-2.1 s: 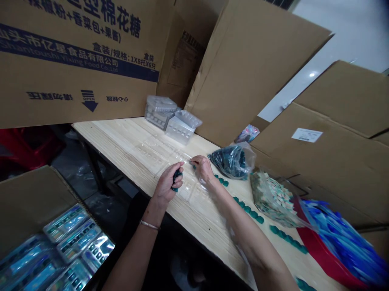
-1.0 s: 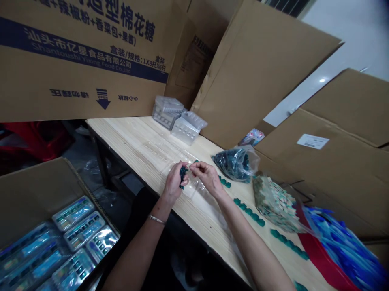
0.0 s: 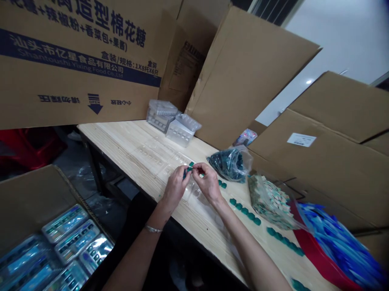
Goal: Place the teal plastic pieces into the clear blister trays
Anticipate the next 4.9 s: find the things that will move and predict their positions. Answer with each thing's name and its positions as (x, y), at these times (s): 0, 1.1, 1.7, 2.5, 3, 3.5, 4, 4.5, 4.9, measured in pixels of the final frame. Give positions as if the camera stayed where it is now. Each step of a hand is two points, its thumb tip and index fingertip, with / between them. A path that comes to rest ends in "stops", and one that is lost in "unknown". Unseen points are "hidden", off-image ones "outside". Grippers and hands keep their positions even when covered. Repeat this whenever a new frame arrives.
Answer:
handful of teal plastic pieces: (184, 175) (176, 171) (172, 177) (175, 180) (176, 171) (177, 171) (176, 171) (166, 178) (165, 175)
teal plastic piece: (190, 169) (191, 164) (189, 161) hidden hidden (187, 161) stops
left hand: (192, 174)/(192, 168) (184, 167)/(182, 168) (176, 163)/(177, 165) (177, 163)/(179, 167) (183, 167)/(184, 163) (184, 170)/(185, 165) (183, 168)/(184, 165) (172, 161)/(172, 162) (165, 159)/(168, 160)
right hand: (195, 171)/(192, 168) (193, 166)/(192, 161) (186, 161)/(186, 161) (181, 165)/(178, 165) (186, 166)/(182, 164) (187, 168)/(181, 167) (186, 164)/(184, 164) (184, 157)/(181, 157) (182, 159)/(180, 157)

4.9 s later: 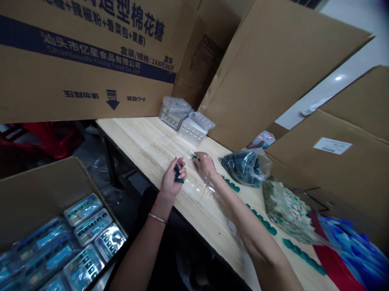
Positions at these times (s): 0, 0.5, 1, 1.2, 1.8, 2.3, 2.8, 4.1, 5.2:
handful of teal plastic pieces: (178, 175) (176, 173) (184, 168) (186, 170) (184, 169) (184, 170) (184, 170) (173, 171) (172, 170)
teal plastic piece: hidden (181, 176) (192, 160) (193, 162) (192, 164) (191, 163) (193, 165) (191, 155) (188, 154)
left hand: (178, 158)/(181, 160) (174, 157)/(176, 159) (194, 164)/(195, 164) (194, 165)/(195, 164) (193, 167)/(192, 164) (194, 165)/(191, 164) (191, 167)/(192, 164) (175, 156)/(177, 156) (173, 157)/(177, 154)
right hand: (194, 159)/(193, 157) (182, 179)/(181, 173) (197, 163)/(192, 162) (198, 165)/(192, 163) (196, 168)/(192, 165) (195, 168)/(192, 165) (197, 167)/(192, 166) (193, 156)/(189, 158) (182, 165)/(181, 162)

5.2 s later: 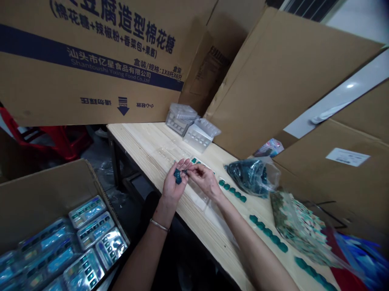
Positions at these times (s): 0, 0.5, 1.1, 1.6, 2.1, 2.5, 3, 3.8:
handful of teal plastic pieces: (177, 176) (182, 173) (185, 174) (184, 175) (175, 170) (170, 177) (170, 174) (169, 173)
teal plastic piece: hidden (191, 164) (195, 168) (192, 168) (182, 164) (192, 153) (189, 153) (186, 154)
left hand: (178, 164)/(183, 160) (193, 167)/(191, 166) (192, 170)/(194, 167) (192, 170)/(192, 168) (184, 165)/(183, 166) (177, 161)/(175, 163) (175, 161)/(173, 163) (165, 160)/(173, 158)
right hand: (188, 172)/(187, 169) (194, 168)/(193, 164) (198, 169)/(192, 166) (196, 167)/(194, 165) (184, 160)/(182, 160) (192, 153)/(191, 151) (189, 154)/(186, 154) (182, 161)/(180, 159)

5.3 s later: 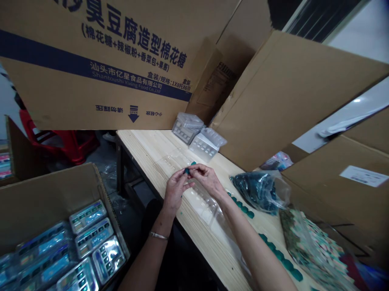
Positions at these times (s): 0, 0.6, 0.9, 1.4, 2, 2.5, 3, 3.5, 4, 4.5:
teal plastic piece: (187, 171) (192, 159) (190, 161) stops
teal plastic piece: hidden hidden hidden hidden (189, 168) (191, 172) (190, 159) (186, 156) stops
left hand: (189, 174)/(189, 169) (183, 172)/(183, 168) (176, 169)/(179, 166) (171, 167)/(180, 165) (190, 173)/(187, 169) (189, 174)/(191, 170) (180, 169)/(181, 167) (179, 169)/(180, 167) (166, 166)/(173, 164) (165, 167)/(175, 165)
right hand: (191, 171)/(189, 169) (193, 157)/(192, 156) (190, 160)/(188, 161) (184, 171)/(180, 169) (193, 169)/(187, 167) (194, 170)/(191, 169) (193, 158)/(192, 157) (187, 155)/(184, 157) (186, 159)/(184, 158) (174, 190)/(166, 187)

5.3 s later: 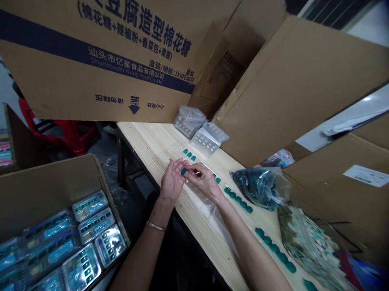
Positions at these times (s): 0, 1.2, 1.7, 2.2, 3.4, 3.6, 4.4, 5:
teal plastic piece: (184, 171) (193, 167) (192, 168) (186, 166) (183, 150) stops
left hand: (173, 159)/(183, 159) (194, 170)/(193, 165) (191, 168)/(192, 164) (185, 165)/(182, 164) (159, 159)/(166, 157) (163, 161)/(168, 158) (161, 159)/(163, 155) (171, 161)/(173, 159)
right hand: (185, 174)/(184, 169) (197, 170)/(194, 167) (196, 166)/(194, 163) (189, 164)/(189, 162) (182, 158)/(181, 158) (173, 182)/(171, 180) (184, 203)/(179, 206) (191, 176)/(190, 177)

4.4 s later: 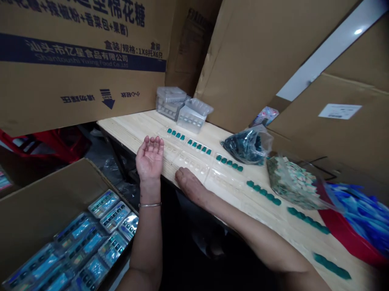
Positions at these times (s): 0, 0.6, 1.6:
left hand: (147, 144)/(147, 140) (158, 145)/(159, 142) (178, 150)/(176, 150)
right hand: (179, 178)/(176, 181) (183, 154)/(183, 155) (188, 160)/(187, 162)

